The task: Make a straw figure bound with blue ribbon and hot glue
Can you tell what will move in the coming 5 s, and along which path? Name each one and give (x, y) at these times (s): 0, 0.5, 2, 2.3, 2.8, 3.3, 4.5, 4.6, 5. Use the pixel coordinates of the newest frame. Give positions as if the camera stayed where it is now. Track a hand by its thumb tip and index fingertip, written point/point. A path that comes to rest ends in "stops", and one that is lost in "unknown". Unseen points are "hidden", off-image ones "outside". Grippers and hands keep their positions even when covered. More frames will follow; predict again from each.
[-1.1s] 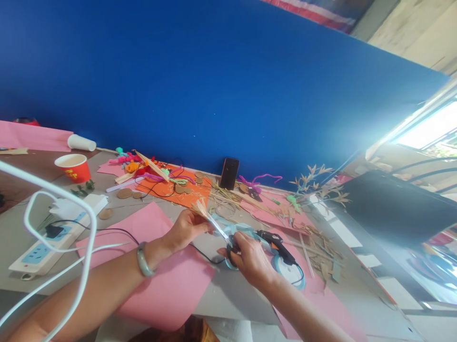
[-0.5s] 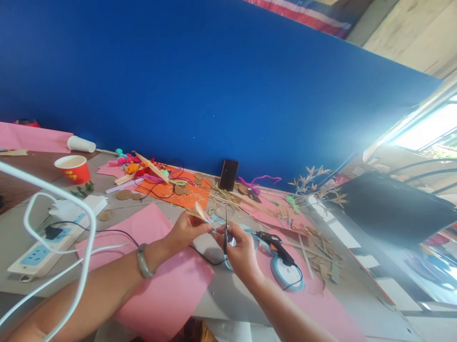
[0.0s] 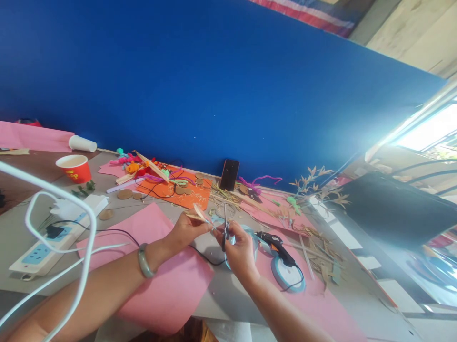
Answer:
black-handled scissors: (226, 231) (228, 229) (256, 266) (234, 271) (254, 253) (223, 273) (209, 266) stops
small straw bundle figure: (201, 216) (203, 211) (204, 200) (196, 191) (193, 191) (197, 196) (208, 212) stops
light blue ribbon: (218, 223) (219, 223) (229, 241) stops
left hand: (212, 226)/(211, 226) (215, 228)/(210, 223) (207, 213)/(203, 209) (200, 205)/(195, 199) (193, 203)/(188, 197) (194, 208)/(188, 200) (201, 218)/(202, 212) (202, 218)/(203, 215) (203, 220)/(203, 218)
right hand: (218, 229)/(219, 237) (214, 231)/(217, 236) (245, 268)/(252, 274) (241, 277)/(250, 282) (251, 259)/(259, 263) (236, 279)/(236, 276) (213, 213)/(211, 216) stops

